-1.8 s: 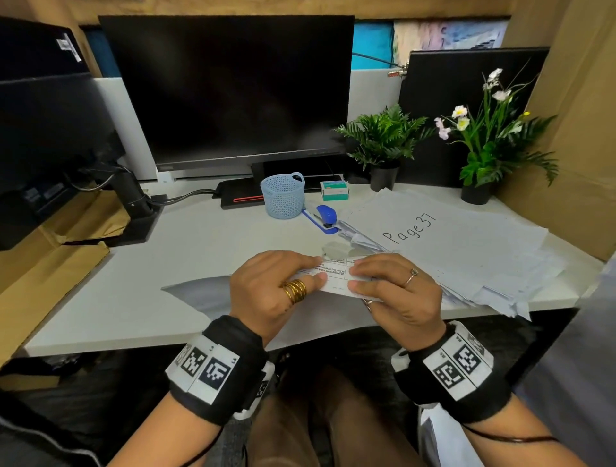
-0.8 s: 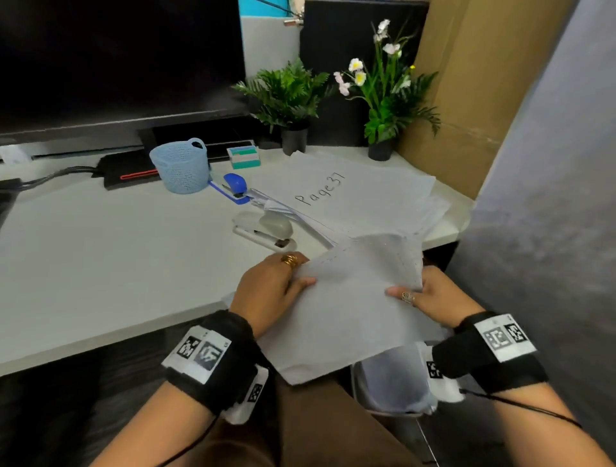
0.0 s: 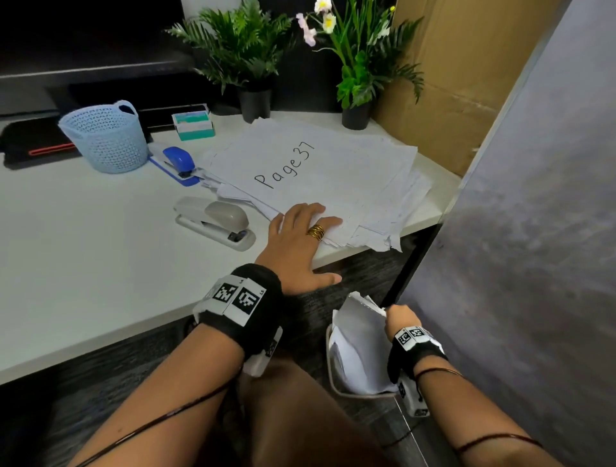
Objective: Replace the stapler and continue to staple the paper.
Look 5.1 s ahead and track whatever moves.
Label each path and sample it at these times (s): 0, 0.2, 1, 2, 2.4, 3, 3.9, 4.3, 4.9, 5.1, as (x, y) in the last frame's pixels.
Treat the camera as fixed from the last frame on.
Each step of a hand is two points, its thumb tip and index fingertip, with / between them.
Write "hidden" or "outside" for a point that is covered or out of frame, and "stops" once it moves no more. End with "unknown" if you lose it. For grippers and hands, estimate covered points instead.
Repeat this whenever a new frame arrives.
grey stapler: (215, 221) (215, 221) (215, 221) hidden hidden (201, 216) (149, 188) (161, 187) (162, 197) (168, 200)
white paper sheets: (364, 337) (357, 343) (352, 364) stops
paper sheets marked "Page 37": (308, 175) (308, 175) (308, 175) (307, 150) (92, 213) (98, 288) (176, 337) (180, 344) stops
left hand: (341, 277)/(338, 218) (343, 270)/(339, 217) (347, 252)/(336, 200) (221, 183)/(196, 150) (11, 256)/outside outside (137, 263)/(124, 265) (131, 257)/(134, 270) (147, 260)/(143, 277) (149, 261)/(139, 280)
right hand: (395, 318)/(389, 315) (378, 321)/(374, 317) (366, 284)/(371, 287) (367, 190)/(379, 165) (202, 270)/(180, 234) (204, 231)/(210, 207) (104, 178)/(117, 187) (112, 176)/(134, 185) (118, 186)/(143, 214) (121, 195)/(143, 207)

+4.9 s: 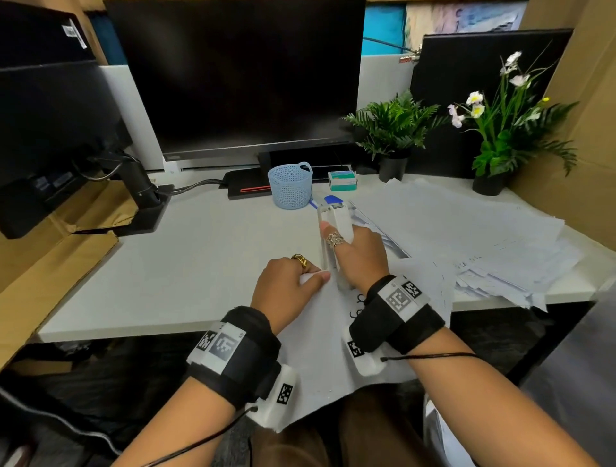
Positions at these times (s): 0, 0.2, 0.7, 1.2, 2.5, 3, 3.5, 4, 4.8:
grey stapler: (336, 229) (337, 232) (326, 249) (324, 255) (331, 255) stops
paper sheets marked "Page 37": (327, 342) (325, 343) (334, 357) (325, 347) (420, 336) (528, 408) (479, 424) (465, 427) (509, 450)
left hand: (326, 270)/(319, 281) (327, 270)/(317, 282) (308, 278)/(305, 274) (296, 269)/(292, 271) (357, 292)/(352, 291) (467, 306)/(465, 268) (460, 301)/(458, 263) (461, 299)/(457, 262) (426, 271)/(435, 276)
right hand: (323, 218)/(326, 238) (321, 224)/(324, 234) (305, 213)/(328, 222) (299, 233)/(310, 227) (488, 340)/(495, 314) (593, 403)/(565, 393) (516, 411)/(515, 409) (464, 407)/(480, 396) (517, 248)/(496, 265)

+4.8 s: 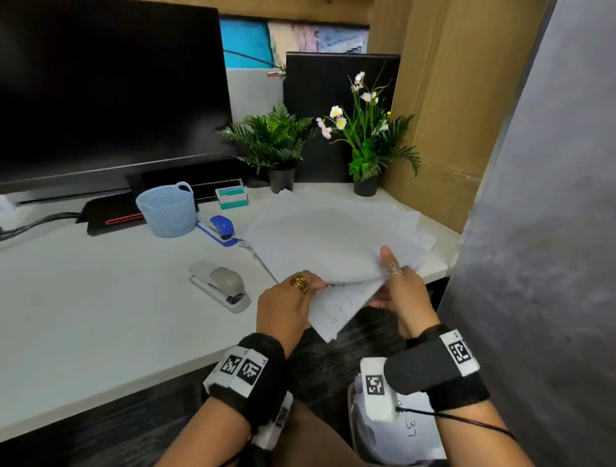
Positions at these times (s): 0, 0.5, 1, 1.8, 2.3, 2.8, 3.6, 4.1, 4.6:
grey stapler: (219, 285) (219, 285) (219, 285) (203, 271) (221, 214) (257, 225) (247, 238) (234, 239) (239, 235)
paper sheets with small handwritten note: (332, 246) (302, 209) (190, 363) (153, 359) (121, 346) (118, 335) (118, 342) (118, 350) (157, 356)
left hand: (313, 283)/(322, 287) (295, 248)/(287, 213) (183, 301)/(187, 274) (138, 297)/(167, 273) (182, 283)/(172, 282) (203, 268)/(190, 267) (207, 284)/(193, 292) (207, 272)/(193, 289) (194, 295)/(191, 284)
right hand: (383, 248)/(372, 265) (374, 232)/(384, 209) (242, 324)/(226, 306) (197, 276)/(219, 271) (215, 224)/(207, 217) (233, 222)/(251, 215) (228, 225)/(235, 234) (214, 231)/(222, 246) (225, 210)/(250, 218)

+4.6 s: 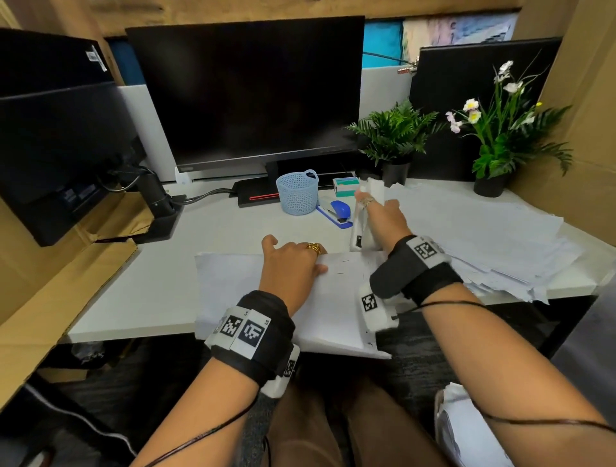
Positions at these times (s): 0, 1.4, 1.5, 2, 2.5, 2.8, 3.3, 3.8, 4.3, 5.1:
grey stapler: (367, 214) hidden hidden hidden hidden hidden (362, 261) stops
paper sheets with small handwritten note: (294, 300) (294, 249) (296, 248) (298, 252) (383, 276) (461, 298) (541, 429) (485, 425) (499, 407) (499, 407)
paper sheets with printed table: (476, 223) (476, 223) (476, 223) (476, 223) (476, 223) (476, 223) (476, 223) (476, 223) (476, 223) (448, 233)
left hand: (327, 258)/(323, 249) (326, 249)/(321, 267) (327, 250)/(321, 266) (329, 251)/(323, 267) (385, 253)/(390, 253) (437, 251)/(437, 217) (486, 301)/(475, 278) (481, 321)/(475, 272) (472, 306)/(473, 270) (474, 285)/(461, 263)
right hand: (358, 191)/(374, 202) (370, 275)/(365, 280) (372, 275)/(367, 282) (370, 282)/(371, 289) (425, 279)/(422, 259) (532, 287)/(525, 271) (601, 421)/(581, 407) (472, 388)/(489, 402) (518, 301)/(511, 314) (513, 240)/(507, 239)

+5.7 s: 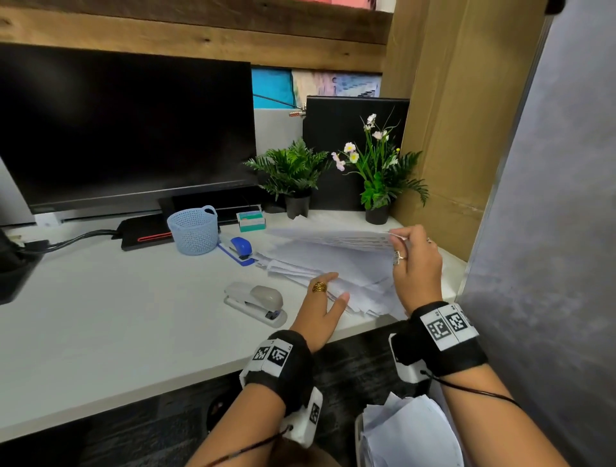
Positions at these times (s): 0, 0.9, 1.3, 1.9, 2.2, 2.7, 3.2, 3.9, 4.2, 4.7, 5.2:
grey stapler: (256, 303) (256, 303) (245, 296) (270, 247) (269, 269) (265, 274) (267, 275) (255, 286) (243, 266) (252, 291) (254, 298)
paper sheets with printed table: (342, 248) (104, 379) (114, 405) (143, 398) (164, 401) (179, 407) (198, 400) (204, 402) (189, 409) (197, 419) (196, 377)
left hand: (346, 293)/(341, 272) (154, 275)/(154, 277) (159, 305)/(161, 311) (226, 299)/(221, 298) (244, 302)/(234, 305) (247, 313)/(235, 311) (250, 321)/(228, 323) (255, 332)/(232, 321) (223, 326)/(211, 322) (216, 337)/(210, 326) (221, 327)/(220, 327)
right hand: (396, 237)/(392, 237) (234, 235)/(240, 260) (234, 292)/(255, 287) (256, 236)/(264, 227) (259, 241)/(260, 243) (255, 238)/(258, 254) (253, 239)/(252, 254) (236, 248)/(237, 262) (225, 236)/(242, 241) (233, 282)/(257, 264) (258, 334)/(248, 322)

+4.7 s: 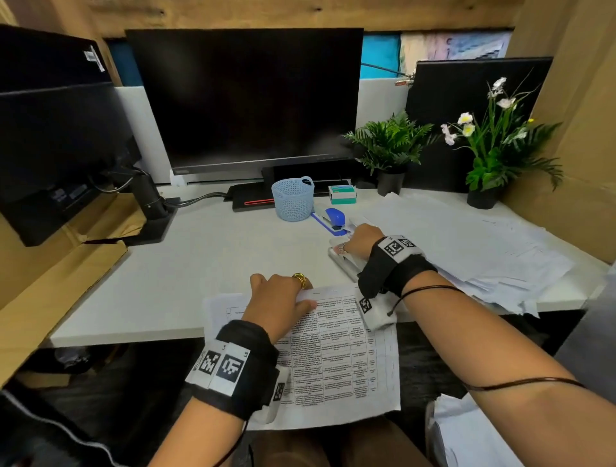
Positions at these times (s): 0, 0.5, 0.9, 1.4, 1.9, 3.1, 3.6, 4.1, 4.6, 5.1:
paper sheets with printed table: (308, 356) (309, 321) (331, 321) (365, 331) (518, 393) (462, 428) (492, 423) stops
white paper sheets: (462, 239) (462, 239) (462, 239) (462, 239) (462, 239) (462, 239) (462, 239) (462, 239) (473, 232) (607, 174)
left hand: (320, 292)/(312, 283) (327, 283)/(325, 285) (346, 296)/(349, 299) (368, 314)/(366, 316) (468, 322)/(455, 298) (476, 333)/(469, 290) (480, 311)/(459, 267) (459, 305)/(456, 279) (454, 292)/(460, 281) (452, 271)/(473, 256)
right hand: (330, 248)/(351, 234) (356, 297)/(348, 285) (398, 308)/(386, 305) (417, 331)/(424, 299) (574, 394)/(543, 380) (454, 423)/(470, 395) (510, 307)/(503, 318) (482, 267)/(499, 280) (490, 268)/(492, 278) (543, 226)/(544, 203)

